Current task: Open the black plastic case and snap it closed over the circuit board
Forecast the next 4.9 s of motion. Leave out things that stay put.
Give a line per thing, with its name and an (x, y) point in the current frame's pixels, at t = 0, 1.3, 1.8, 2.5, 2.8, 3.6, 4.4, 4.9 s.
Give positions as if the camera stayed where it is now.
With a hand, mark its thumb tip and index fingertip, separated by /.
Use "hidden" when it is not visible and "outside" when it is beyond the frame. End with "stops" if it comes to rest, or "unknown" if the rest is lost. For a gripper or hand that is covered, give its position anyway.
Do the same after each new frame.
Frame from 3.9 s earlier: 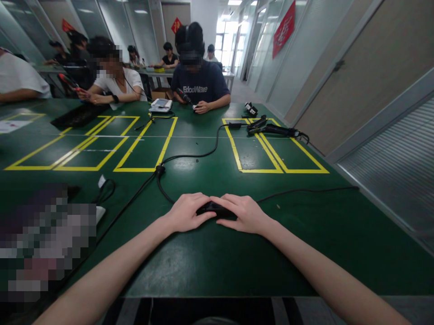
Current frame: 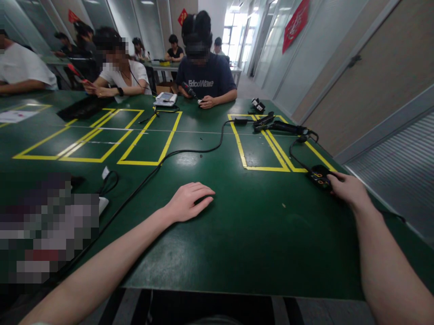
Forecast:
black plastic case lid: hidden hidden (224, 207) (223, 195) (224, 193) (220, 187) (220, 185) (216, 185)
black plastic case base: hidden hidden (225, 231) (225, 223) (223, 223) (222, 212) (220, 211) (220, 207)
circuit board with black power cord: hidden hidden (228, 220) (231, 214) (229, 214) (227, 200) (219, 200) (217, 199)
left hand: (212, 199)/(216, 197) (213, 200)/(215, 200) (218, 212)/(216, 205) (220, 225)/(223, 198) (220, 224)/(220, 194) (209, 201)/(213, 197) (200, 198)/(200, 201) (202, 201)/(207, 190)

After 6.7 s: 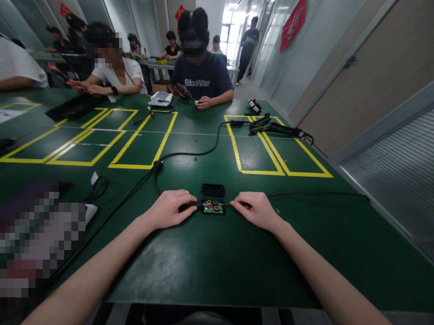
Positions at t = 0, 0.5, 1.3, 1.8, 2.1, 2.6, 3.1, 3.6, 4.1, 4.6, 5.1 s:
black plastic case lid: (214, 190) (214, 190) (213, 190) (213, 194) (214, 194) (215, 196) (214, 199) (214, 206) (215, 206) (215, 209) (218, 211)
left hand: (196, 207)/(197, 205) (200, 206)/(202, 208) (203, 213)/(209, 193) (204, 215)/(209, 199) (204, 216)/(209, 198) (203, 216)/(211, 188) (204, 216)/(209, 196) (206, 211)/(208, 206) (205, 215)/(213, 203) (209, 214)/(207, 208) (215, 219)/(219, 202)
right hand: (230, 201)/(236, 210) (225, 204)/(225, 209) (225, 198)/(218, 190) (225, 199)/(219, 198) (225, 200)/(218, 187) (226, 201)/(218, 191) (224, 202)/(219, 196) (220, 215)/(220, 209) (219, 216)/(220, 209) (214, 218)/(210, 206) (215, 219)/(214, 209)

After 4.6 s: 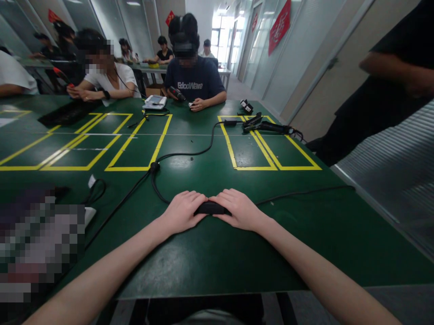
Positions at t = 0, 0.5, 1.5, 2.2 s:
black plastic case lid: (213, 206) (216, 207) (213, 206) (218, 198)
circuit board with black power cord: (213, 209) (216, 210) (213, 210) (218, 201)
left hand: (207, 211)/(205, 205) (213, 215)/(217, 199) (214, 216)/(208, 204) (209, 209)/(211, 190)
right hand: (213, 214)/(208, 203) (214, 215)/(211, 206) (216, 214)/(211, 202) (221, 203)/(213, 194)

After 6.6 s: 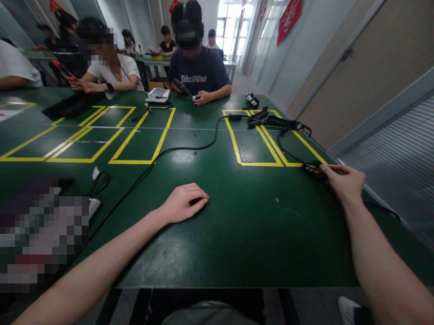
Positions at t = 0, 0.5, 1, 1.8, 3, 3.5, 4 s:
black plastic case lid: (314, 165) hidden hidden (218, 201) (215, 190) (213, 187) (214, 185)
black plastic case base: (311, 172) hidden hidden (210, 225) (215, 219) (214, 215) (215, 210)
circuit board with black power cord: (313, 169) hidden hidden (221, 211) (218, 206) (216, 199) (215, 196)
left hand: (207, 200)/(210, 202) (208, 201)/(211, 202) (208, 200)/(210, 202) (217, 224)/(215, 207) (212, 211)/(213, 200) (205, 200)/(211, 193) (202, 195)/(201, 195)

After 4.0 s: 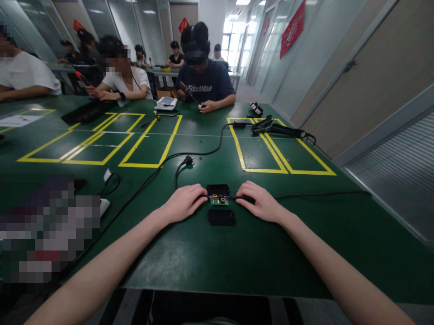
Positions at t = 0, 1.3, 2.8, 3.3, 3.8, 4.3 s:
left hand: (207, 199)/(206, 199) (208, 206)/(209, 207) (208, 202)/(215, 197) (208, 203)/(216, 199) (209, 198)/(213, 183) (210, 199)/(214, 190)
right hand: (237, 199)/(237, 202) (232, 203)/(233, 209) (231, 196)/(222, 190) (229, 197)/(225, 196) (230, 198)/(224, 187) (229, 199)/(223, 190)

